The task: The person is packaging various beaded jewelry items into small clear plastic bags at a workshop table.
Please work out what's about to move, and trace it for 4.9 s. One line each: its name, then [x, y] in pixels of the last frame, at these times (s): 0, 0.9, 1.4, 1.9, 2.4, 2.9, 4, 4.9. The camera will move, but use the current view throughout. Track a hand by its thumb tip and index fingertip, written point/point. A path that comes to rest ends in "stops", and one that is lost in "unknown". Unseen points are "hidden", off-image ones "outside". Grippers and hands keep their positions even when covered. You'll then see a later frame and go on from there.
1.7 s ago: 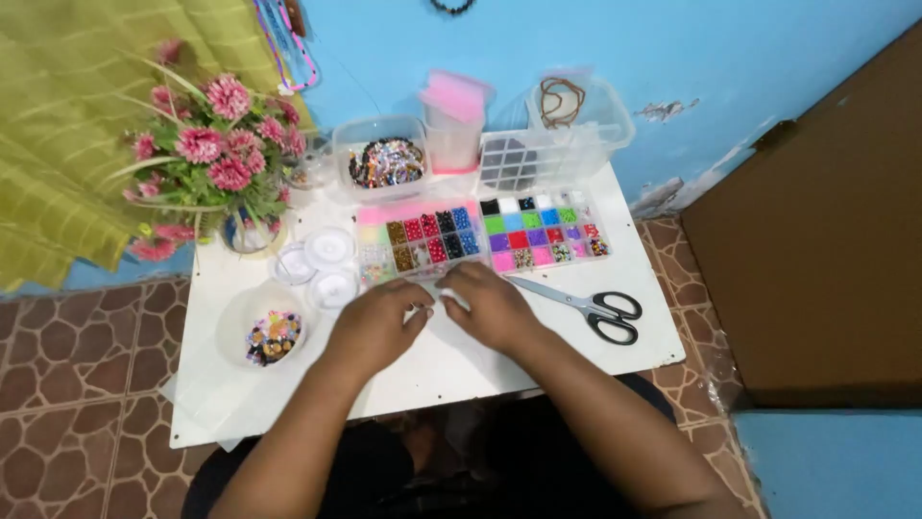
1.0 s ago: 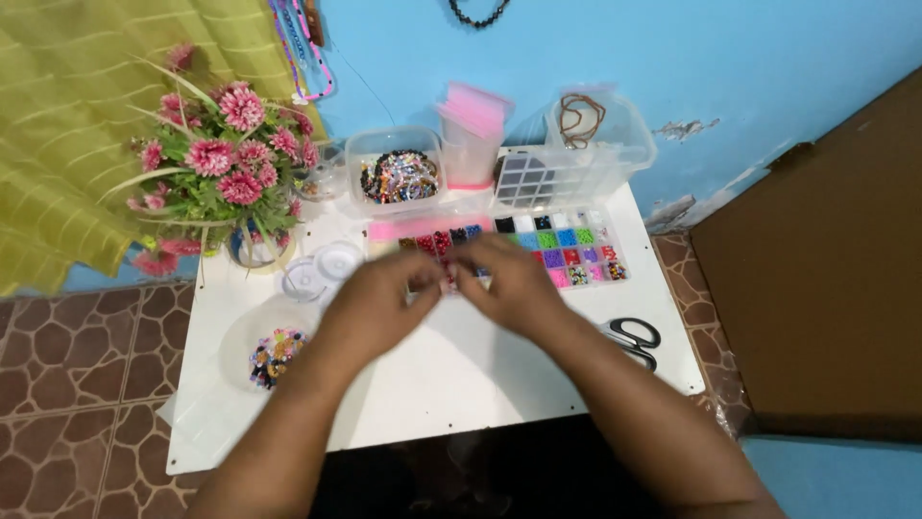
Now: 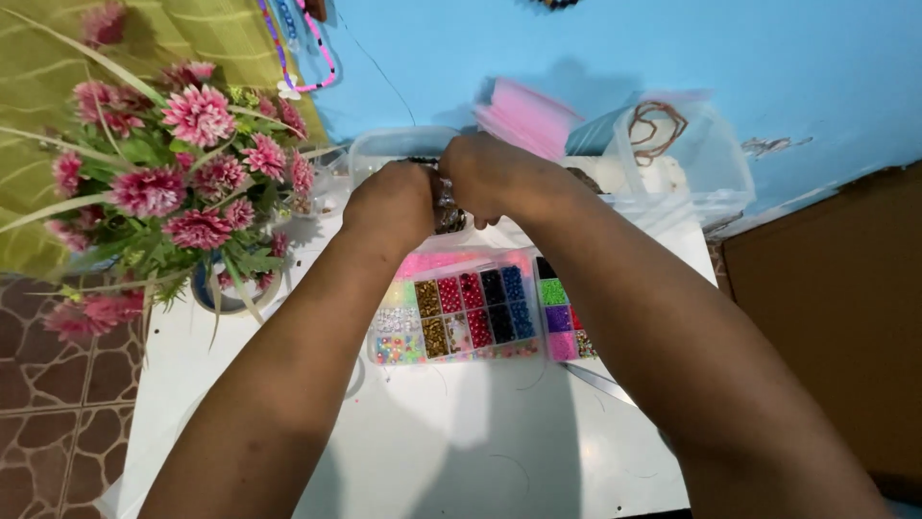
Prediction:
clear and white bead bracelet: [445, 199] [469, 193] [512, 411] [479, 422] [488, 432] stops
small clear zip bag: hidden hidden hidden hidden hidden hidden [545, 119] [663, 424]
left hand: [422, 203]/[422, 212] [441, 215]/[456, 180] [494, 445]/[491, 420] [473, 449]/[465, 436] [533, 241]/[530, 209] [499, 110]/[525, 107] [488, 83]/[528, 85] [648, 348]/[598, 345]
right hand: [460, 206]/[465, 207] [515, 193]/[500, 164] [546, 415]/[528, 395] [495, 427]/[488, 414] [598, 199]/[585, 177] [583, 111]/[570, 114] [580, 97]/[579, 102] [767, 354]/[777, 357]

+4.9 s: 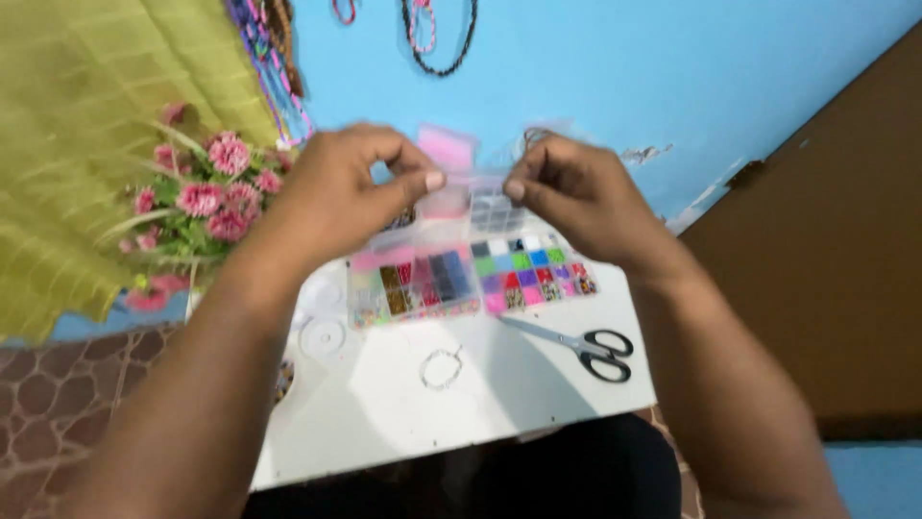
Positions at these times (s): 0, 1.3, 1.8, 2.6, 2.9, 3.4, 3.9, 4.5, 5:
small clear zip bag: [468, 231] [453, 307] [443, 299] [456, 301] [455, 294] [454, 297] [457, 300] [451, 304] [454, 308]
left hand: [438, 179]/[423, 187] [439, 319]/[440, 311] [454, 329]/[452, 322] [452, 330]/[442, 310] [459, 326]/[455, 316] [455, 324]/[456, 324] [459, 325]/[458, 327] [448, 322]/[451, 315] [438, 318]/[435, 315]
right hand: [509, 188]/[516, 191] [462, 319]/[461, 314] [465, 315]/[458, 321] [465, 322]/[460, 322] [466, 325]/[464, 325] [465, 329]/[470, 325] [477, 328]/[475, 328] [477, 328]/[481, 319] [484, 322]/[471, 325]

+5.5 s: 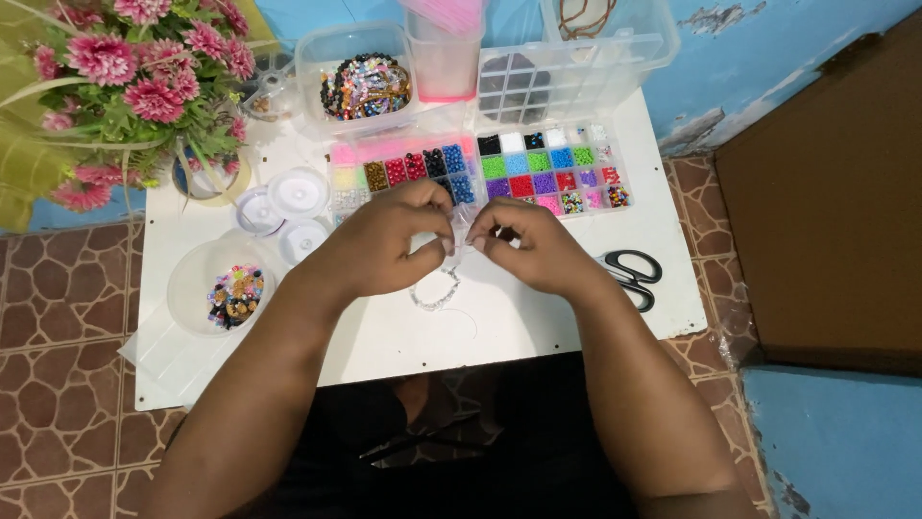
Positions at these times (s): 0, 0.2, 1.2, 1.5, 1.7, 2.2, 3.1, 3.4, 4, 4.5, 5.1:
clear and white bead bracelet: [434, 287] [434, 287] [434, 287] [434, 287] [434, 287] [434, 287] [437, 272] [468, 222] [453, 218] [448, 212] [451, 223]
small clear zip bag: [460, 228] [458, 238] [425, 287] [422, 288] [430, 275] [436, 243] [385, 254] [428, 249] [461, 246] stops
left hand: [442, 248]/[448, 249] [450, 238]/[444, 250] [468, 241]/[462, 250] [453, 235]/[452, 245] [440, 221]/[445, 223] [436, 242]/[435, 198] [404, 250]/[376, 182] [453, 268]/[405, 194] [491, 255]/[421, 188] [495, 249]/[414, 185] [501, 245]/[430, 185]
right hand: [478, 240]/[473, 241] [484, 240]/[483, 247] [463, 291]/[455, 302] [468, 280]/[445, 290] [470, 256]/[468, 269] [469, 235]/[457, 222] [472, 256]/[470, 255] [522, 194]/[519, 186] [506, 198]/[506, 192] [503, 212]/[501, 204] [486, 216]/[480, 203]

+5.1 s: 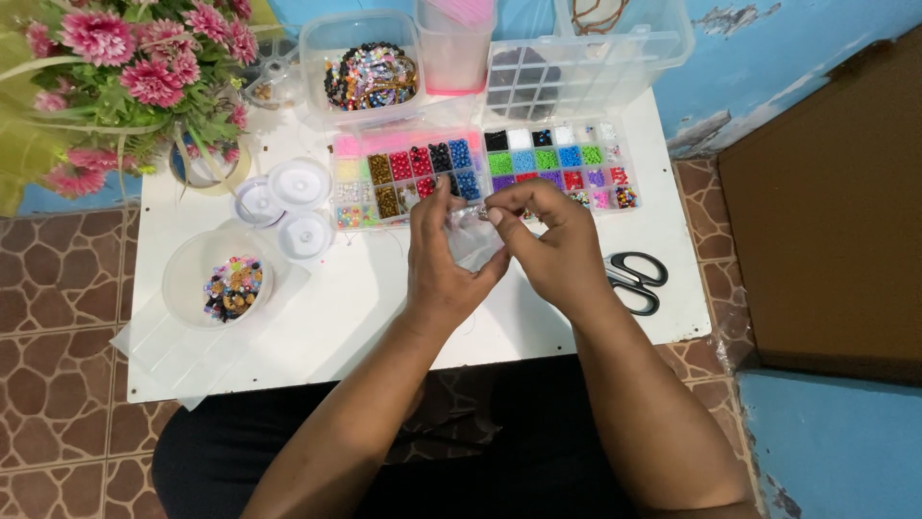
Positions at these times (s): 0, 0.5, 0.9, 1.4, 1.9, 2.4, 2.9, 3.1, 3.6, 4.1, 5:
clear and white bead bracelet: [471, 219] [472, 230] [472, 239] [475, 215] [469, 233] [464, 241] [461, 262] [463, 261] [464, 260] [467, 265] [464, 274]
small clear zip bag: [473, 241] [473, 245] [472, 240] [468, 216] [468, 224] [463, 228] [461, 237] [462, 237] [465, 237] [467, 243] [465, 254]
left hand: [508, 242]/[439, 179] [507, 239]/[450, 177] [496, 241]/[433, 160] [448, 197]/[460, 179] [464, 225]/[471, 208] [457, 217]/[462, 204] [450, 199]/[457, 203] [443, 201]/[449, 206] [436, 204]/[438, 207] [456, 208]/[456, 205] [467, 218]/[465, 211]
right hand: [496, 213]/[490, 199] [491, 223]/[476, 217] [477, 261]/[467, 226] [494, 187]/[482, 179] [490, 198]/[480, 187] [496, 195]/[493, 164] [495, 201]/[492, 173] [497, 200]/[493, 172] [493, 200]/[489, 176] [491, 207]/[485, 178] [475, 218]/[467, 183]

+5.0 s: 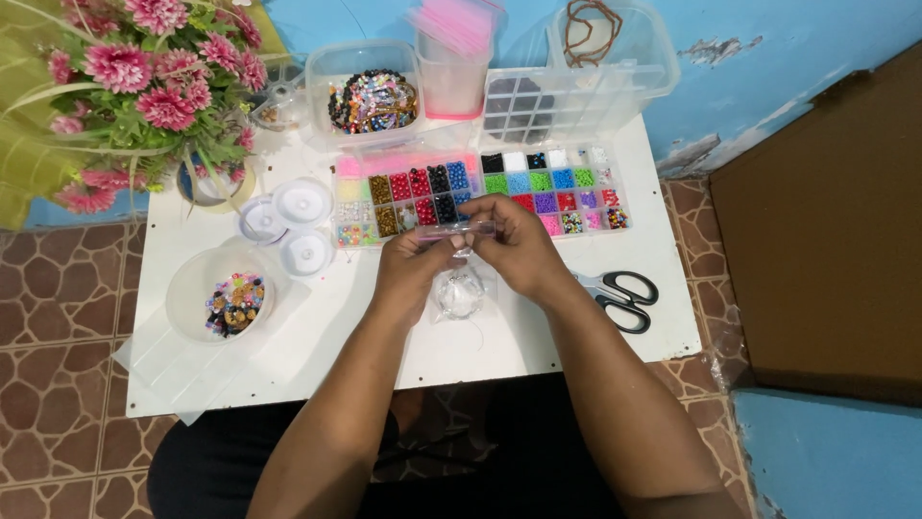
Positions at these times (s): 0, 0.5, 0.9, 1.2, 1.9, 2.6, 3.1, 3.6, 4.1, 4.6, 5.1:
clear and white bead bracelet: [458, 293] [461, 292] [459, 290] [460, 288] [459, 288] [464, 287] [457, 282] [461, 273] [470, 270] [489, 228] outside
small clear zip bag: [460, 272] [461, 270] [460, 268] [462, 267] [462, 266] [465, 264] [458, 260] [461, 250] [476, 241] [494, 208] outside
left hand: [462, 238]/[460, 231] [457, 236]/[455, 229] [455, 232]/[452, 230] [451, 229]/[448, 229] [444, 230]/[442, 230] [434, 230]/[435, 230] [423, 227]/[426, 230] [450, 235]/[450, 222] [479, 274]/[481, 247] [477, 272]/[477, 249] [468, 266]/[476, 252]
right hand: [470, 238]/[462, 205] [471, 237]/[465, 205] [472, 235]/[465, 204] [473, 234]/[467, 203] [475, 233]/[469, 202] [480, 231]/[474, 199] [482, 229]/[481, 199] [491, 221]/[489, 195] [496, 220]/[495, 199] [509, 193]/[509, 186] outside

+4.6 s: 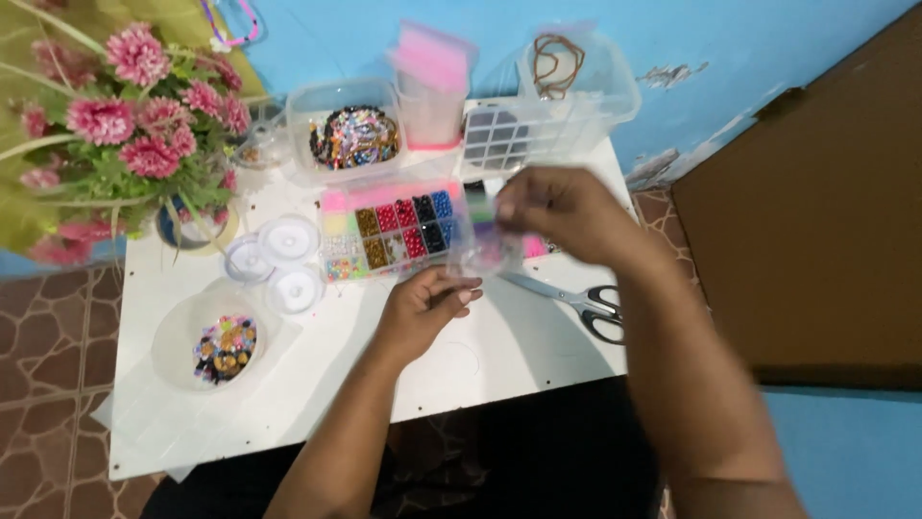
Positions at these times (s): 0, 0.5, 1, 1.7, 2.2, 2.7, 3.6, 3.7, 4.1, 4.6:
clear and white bead bracelet: [483, 255] [586, 8] [561, 51] [557, 56] stops
small clear zip bag: [486, 235] outside [562, 45] [558, 53] stops
left hand: [469, 295]/[467, 273] [460, 290]/[466, 276] [452, 285]/[463, 275] [454, 284]/[464, 273] [454, 281]/[465, 272] [460, 284]/[469, 271] [329, 105]/[323, 99] [332, 117]/[331, 115] [334, 123]/[336, 120] [307, 56]/[319, 58]
right hand: [500, 221]/[499, 214] outside [590, 14]/[581, 15] [581, 22]/[578, 25] [584, 35]/[583, 20] outside [369, 101]/[359, 102] [373, 118]/[373, 117] [373, 132]/[375, 122] [353, 56]/[339, 67]

